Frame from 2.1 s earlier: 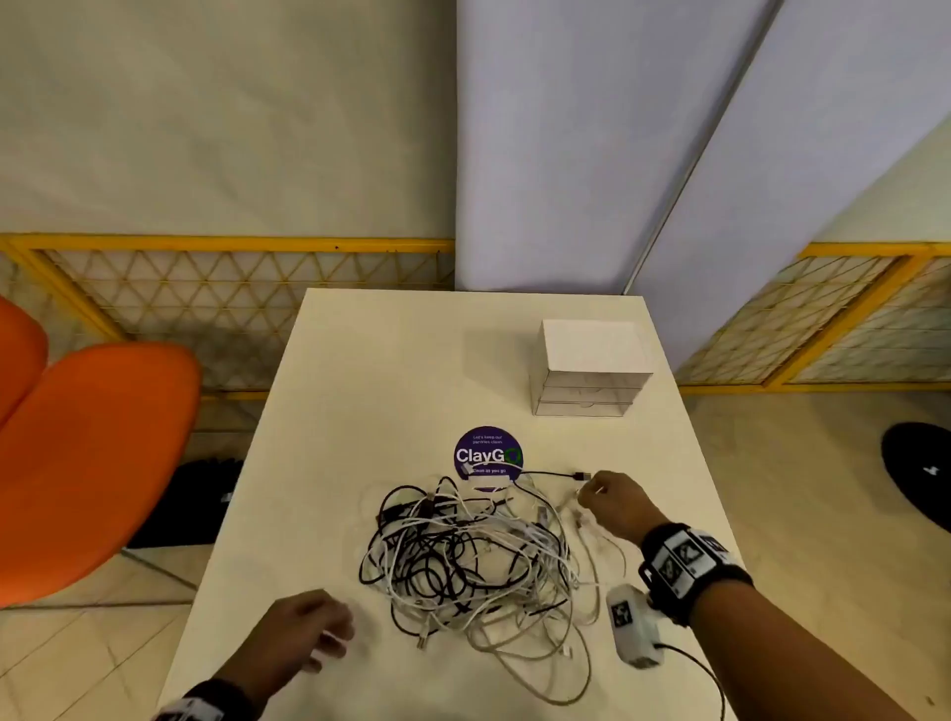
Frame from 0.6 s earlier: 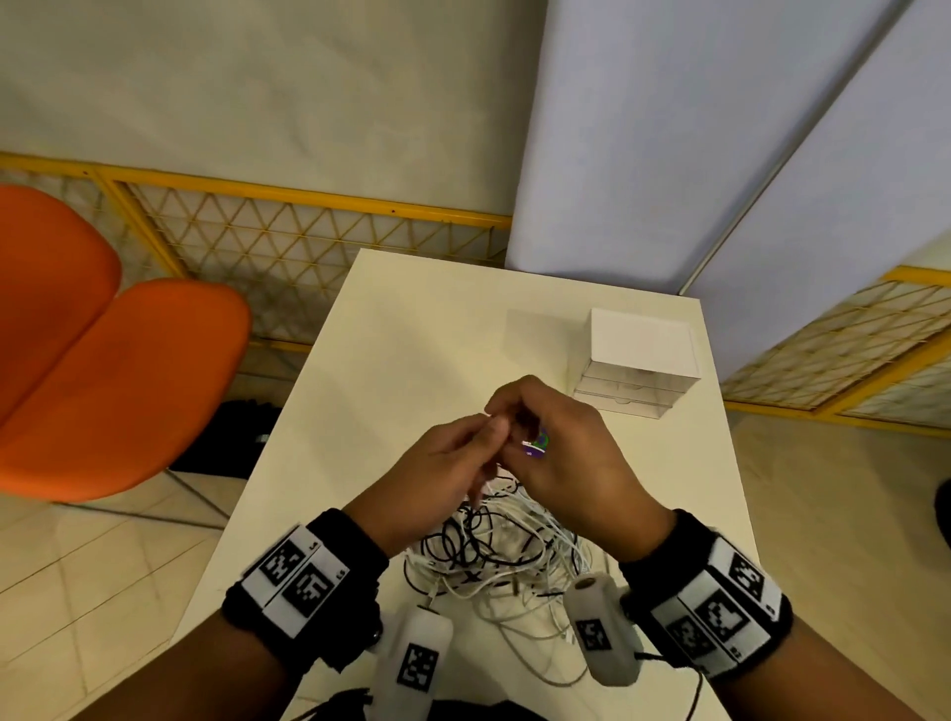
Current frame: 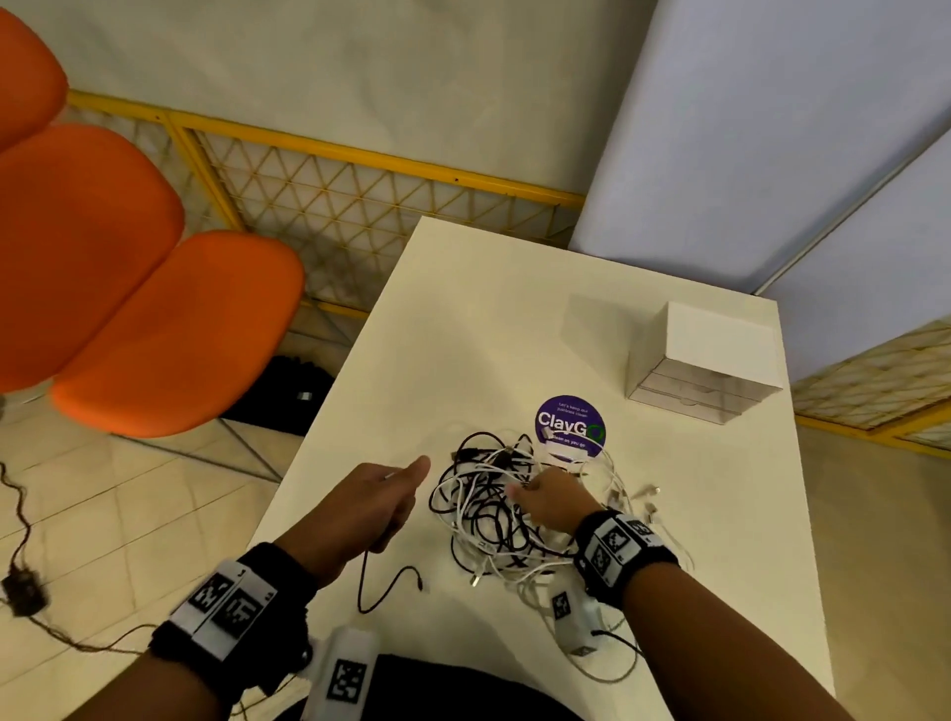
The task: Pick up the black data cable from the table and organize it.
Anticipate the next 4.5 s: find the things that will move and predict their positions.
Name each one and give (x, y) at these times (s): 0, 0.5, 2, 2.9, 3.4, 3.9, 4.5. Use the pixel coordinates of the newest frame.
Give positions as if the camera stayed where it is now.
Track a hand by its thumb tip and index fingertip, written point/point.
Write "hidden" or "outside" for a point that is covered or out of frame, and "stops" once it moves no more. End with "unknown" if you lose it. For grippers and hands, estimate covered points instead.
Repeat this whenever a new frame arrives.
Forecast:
bunch of black data cables: (383, 572) (374, 578) (518, 500) (468, 476) (529, 467) (493, 453) (502, 447)
left hand: (426, 457)/(391, 509) (431, 461)/(398, 496) (528, 419)/(545, 453) (523, 378)/(480, 396) (539, 441)/(525, 481) (528, 406)/(495, 456) (527, 438)/(532, 461)
right hand: (506, 484)/(537, 510) (538, 490)/(537, 483) (527, 456)/(543, 451) (530, 467)/(529, 485) (543, 465)/(550, 489) (547, 472)/(551, 495) (535, 473)/(533, 488)

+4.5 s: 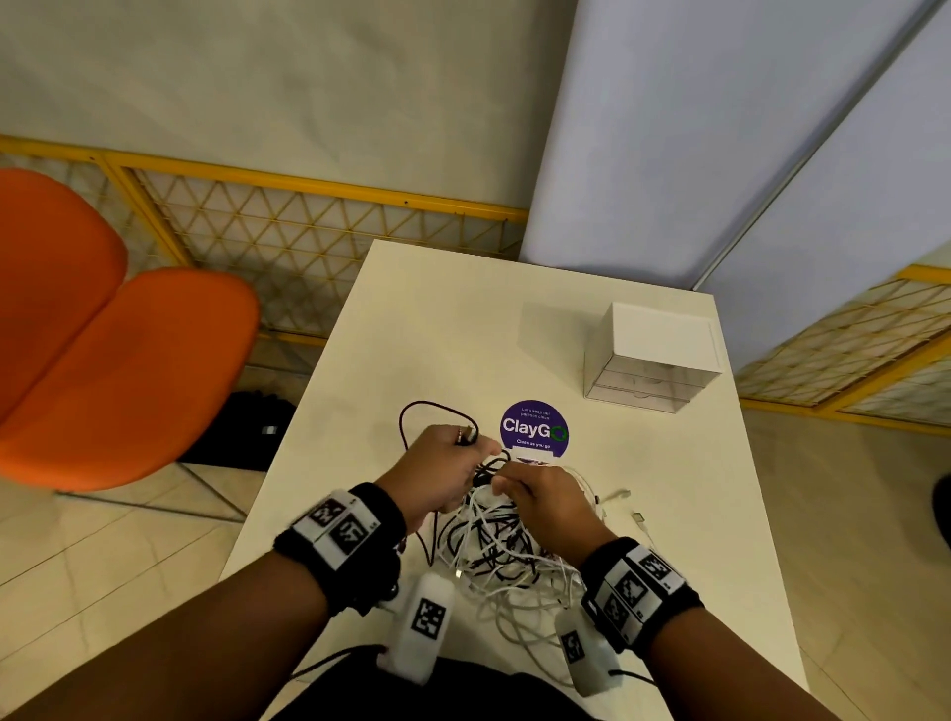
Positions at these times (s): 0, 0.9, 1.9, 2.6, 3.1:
bunch of black data cables: (464, 453) (458, 457) (484, 480) (438, 447) (364, 474)
left hand: (486, 442)/(494, 464) (497, 444)/(474, 495) (512, 434)/(493, 459) (434, 433)/(433, 431) (372, 339)/(372, 388)
right hand: (498, 476)/(499, 492) (511, 493)/(516, 513) (489, 462)/(494, 482) (597, 495)/(597, 521) (763, 687)/(773, 669)

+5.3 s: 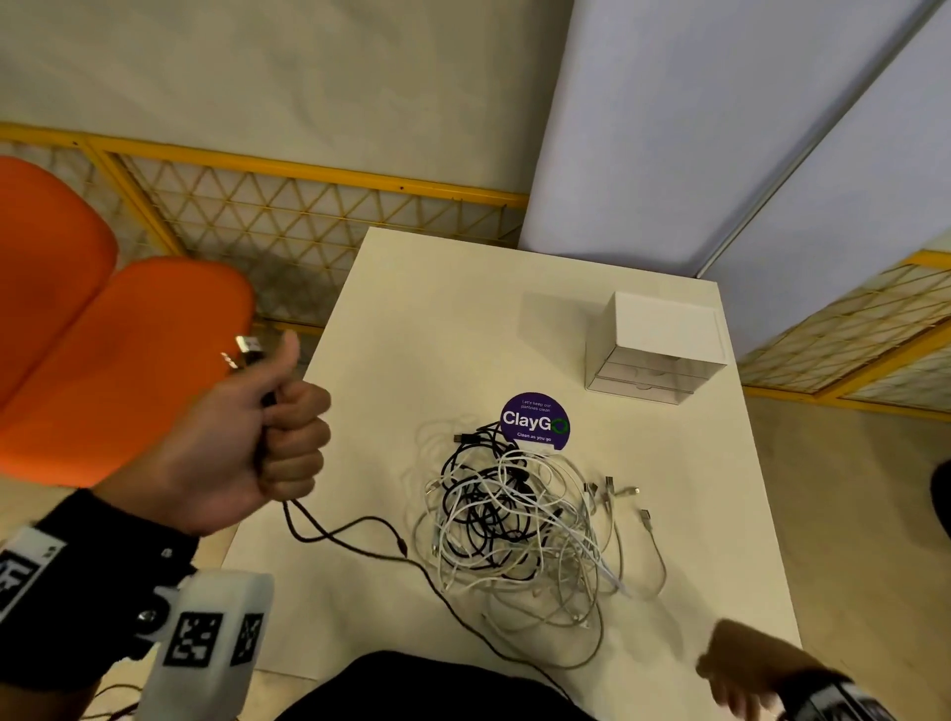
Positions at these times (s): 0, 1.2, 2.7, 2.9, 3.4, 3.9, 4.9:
bunch of black data cables: (305, 513) (365, 502) (489, 464) (496, 452) (476, 460) (342, 399) (448, 445)
left hand: (299, 330)/(264, 419) (407, 427)/(369, 469) (528, 445)/(508, 441) (529, 449)/(520, 429) (485, 366)/(488, 438) (243, 202)/(265, 320) (493, 383)/(447, 449)
right hand: (719, 677)/(735, 703) (536, 500)/(535, 496) (515, 486)/(494, 463) (508, 453)/(501, 488) (480, 460)/(489, 497) (544, 491)/(554, 513) (522, 443)/(526, 470)

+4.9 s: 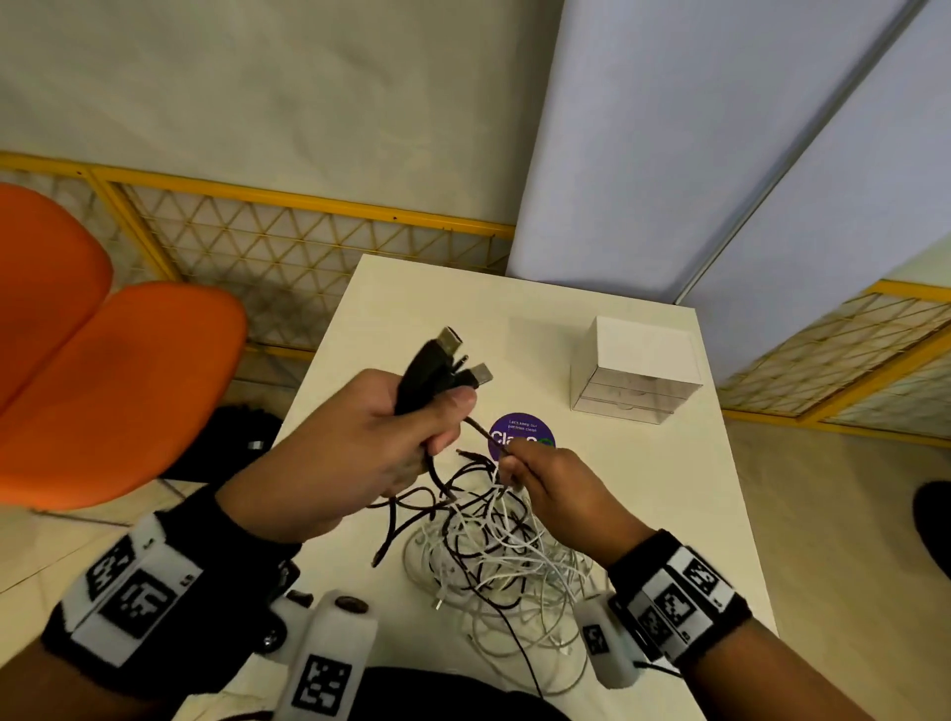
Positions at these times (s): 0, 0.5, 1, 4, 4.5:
bunch of black data cables: (434, 453) (345, 455) (355, 432) (393, 406) (267, 499)
right hand: (505, 455)/(510, 482) (491, 474)/(495, 499) (485, 470)/(486, 490) (431, 521)/(500, 554) unknown

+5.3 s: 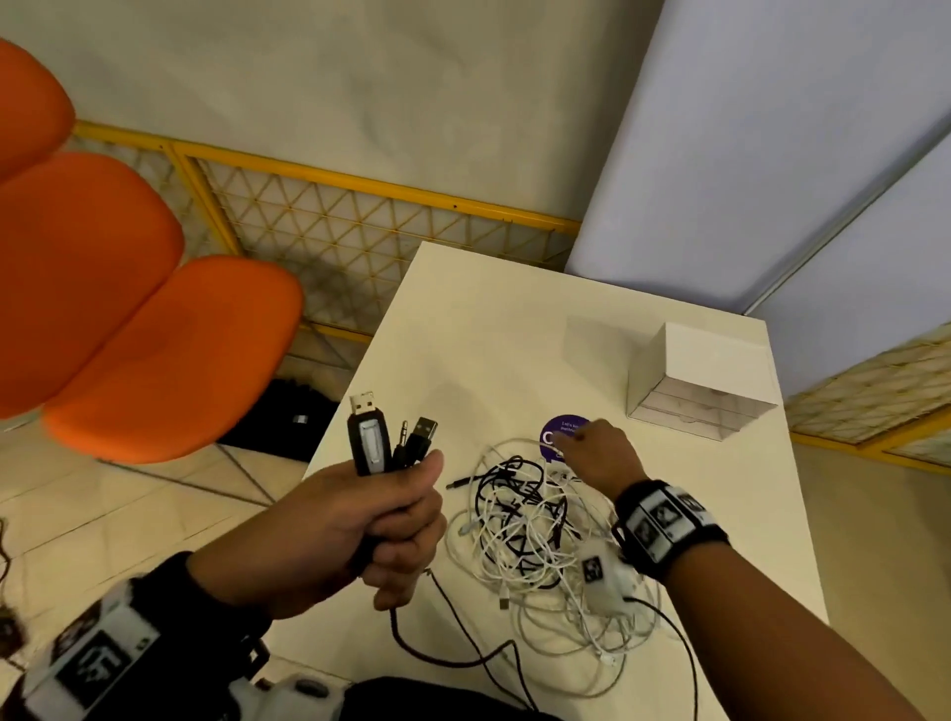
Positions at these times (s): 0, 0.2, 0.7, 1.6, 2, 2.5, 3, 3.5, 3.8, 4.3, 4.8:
bunch of black data cables: (394, 513) (381, 512) (347, 508) (489, 485) (506, 490) (417, 492) (533, 466) (468, 449) (417, 440) (447, 457) (497, 446)
left hand: (452, 456)/(378, 529) (438, 446)/(393, 518) (396, 450)/(364, 499) (536, 431)/(516, 471) (522, 374)/(497, 437) (464, 315)/(408, 390) (584, 471)/(548, 495) (529, 407)/(438, 426) (426, 338)/(408, 375) (488, 422)/(448, 456) (533, 429)/(527, 465)
right hand: (556, 435)/(576, 467) (518, 429)/(539, 437) (524, 445)/(526, 463) (531, 530)/(519, 531) (528, 537)/(535, 558) (567, 533)/(574, 555) (571, 471)/(575, 489) (598, 486)/(599, 514) (588, 497)/(581, 517) (573, 457)/(578, 483) (518, 483)/(522, 477)

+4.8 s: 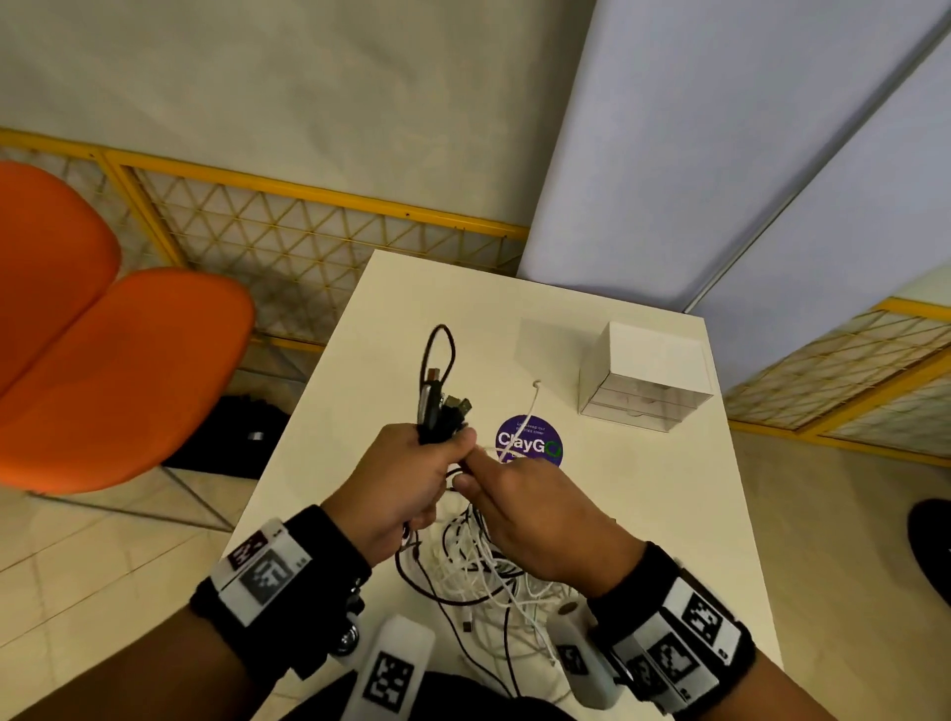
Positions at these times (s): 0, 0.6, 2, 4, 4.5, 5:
bunch of black data cables: (438, 446) (346, 404) (341, 421) hidden hidden hidden
left hand: (473, 428)/(468, 463) (333, 313)/(342, 369) (332, 320)/(252, 385) unknown
right hand: (458, 481)/(466, 476) (518, 509)/(518, 532) (522, 463)/(512, 469) unknown

